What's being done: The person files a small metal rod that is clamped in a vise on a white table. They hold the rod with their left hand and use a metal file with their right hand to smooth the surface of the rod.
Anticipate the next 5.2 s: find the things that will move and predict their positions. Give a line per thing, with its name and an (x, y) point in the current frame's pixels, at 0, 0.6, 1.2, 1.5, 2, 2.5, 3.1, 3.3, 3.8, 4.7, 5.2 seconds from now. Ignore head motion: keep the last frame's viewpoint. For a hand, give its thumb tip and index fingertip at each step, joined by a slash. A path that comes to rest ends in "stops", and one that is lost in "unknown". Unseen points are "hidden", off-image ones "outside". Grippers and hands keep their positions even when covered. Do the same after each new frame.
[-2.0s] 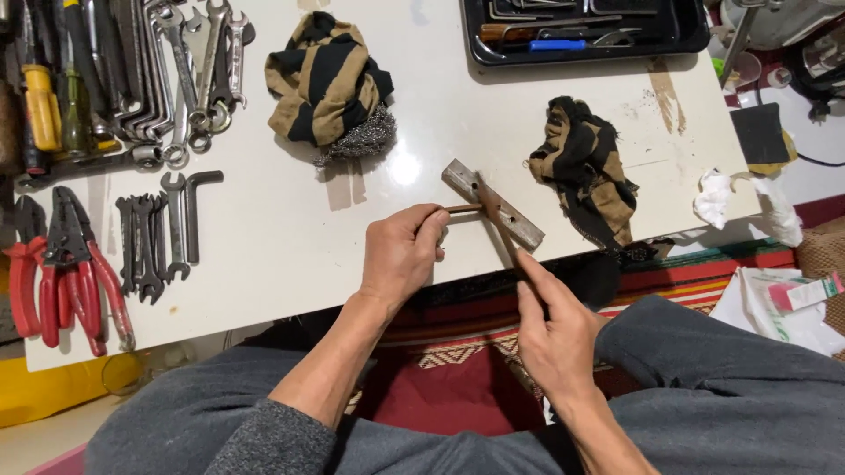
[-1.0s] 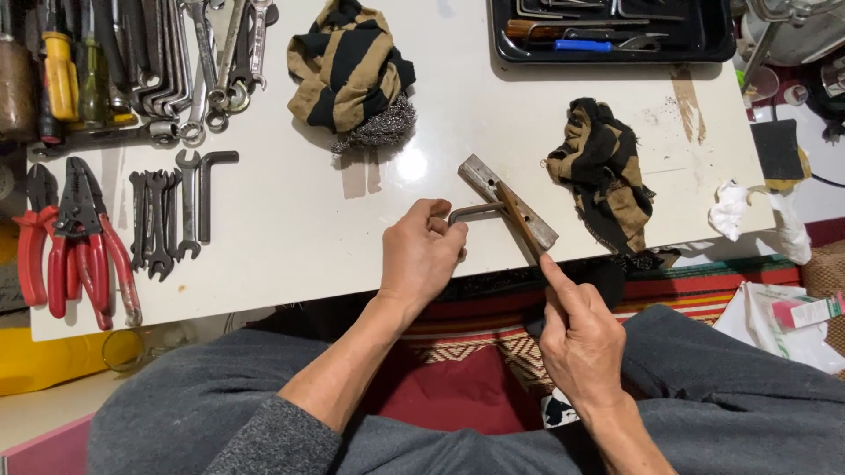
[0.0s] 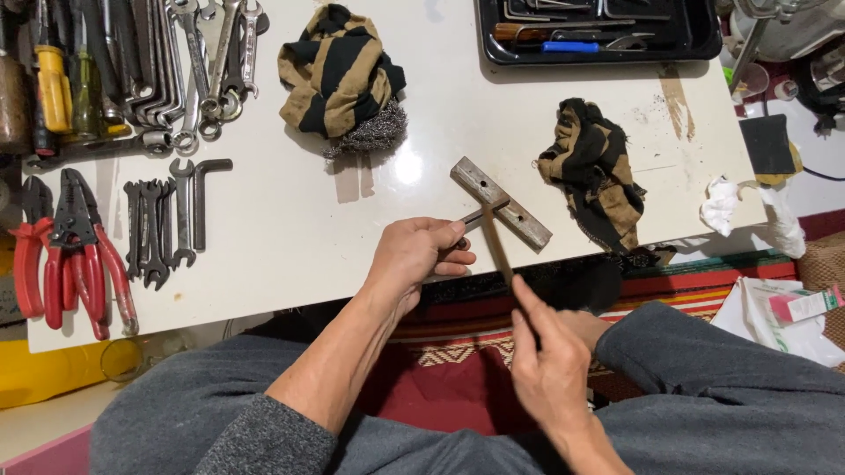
rusty metal file: (496, 248) (483, 236) (489, 233) (500, 211) (480, 239) (474, 233) (510, 199) (495, 229) (506, 213) (502, 215) (495, 229)
right hand: (519, 320)/(519, 281) (512, 304)/(507, 267) (506, 298)/(506, 262) (515, 271)/(512, 236) (500, 302)/(499, 262) (495, 312)/(494, 272) (513, 262)/(517, 228) (501, 302)/(501, 265) (508, 282)/(518, 246) (493, 280)/(500, 245) (489, 296)/(498, 260)

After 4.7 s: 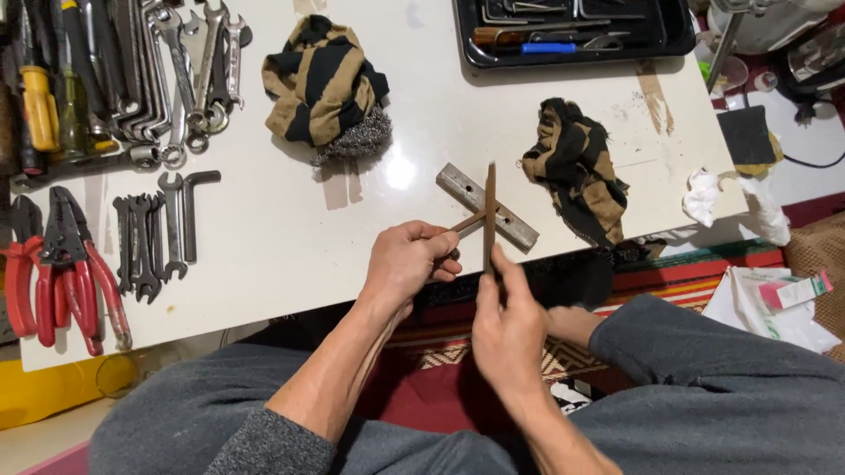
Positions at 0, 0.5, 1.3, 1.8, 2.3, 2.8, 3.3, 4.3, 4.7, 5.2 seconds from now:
rusty metal file: (490, 216) (483, 230) (493, 223) (498, 215) (479, 237) (489, 229) (499, 207) (504, 221) stops
right hand: (484, 281)/(489, 246) (480, 297)/(487, 261) (492, 291)/(501, 255) (495, 282)/(506, 246) (479, 311)/(482, 275) (492, 297)/(500, 260) (498, 272)/(504, 237) (548, 282)/(534, 251) (555, 272)/(540, 241) (551, 275)/(535, 245)

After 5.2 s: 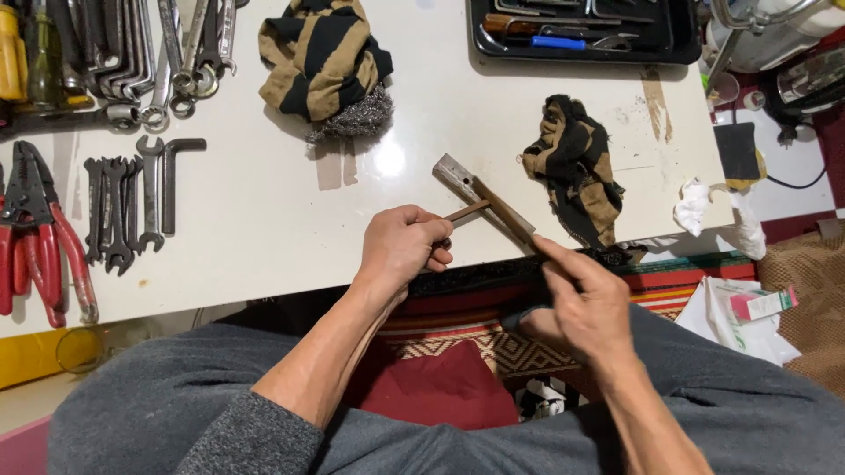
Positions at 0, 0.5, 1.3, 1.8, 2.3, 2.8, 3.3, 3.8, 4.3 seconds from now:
rusty metal file: (506, 216) (490, 217) (495, 212) (504, 212) (521, 218) (508, 210) (500, 204) (488, 219) (501, 221)
right hand: (548, 272)/(535, 242) (538, 261)/(521, 236) (546, 254)/(528, 229) (557, 259)/(539, 234) (575, 261)/(555, 235) (557, 255)/(542, 230) (554, 250)/(534, 220) (538, 277)/(518, 246) (549, 277)/(530, 247)

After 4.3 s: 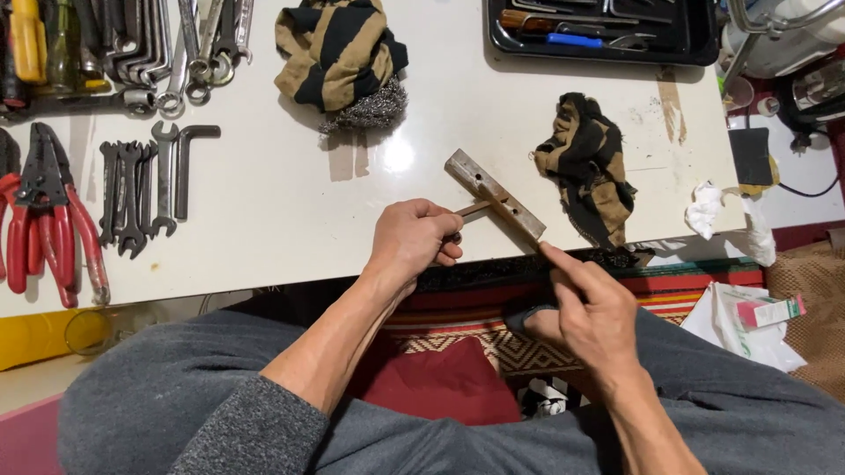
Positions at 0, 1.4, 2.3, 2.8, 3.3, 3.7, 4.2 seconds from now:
rusty metal file: (512, 222) (467, 220) (467, 219) (482, 225) (523, 234) (487, 228) (504, 224)
right hand: (558, 279)/(540, 249) (509, 278)/(490, 249) (513, 279)/(494, 250) (524, 278)/(507, 249) (544, 303)/(549, 267) (509, 296)/(510, 257) (521, 283)/(524, 248)

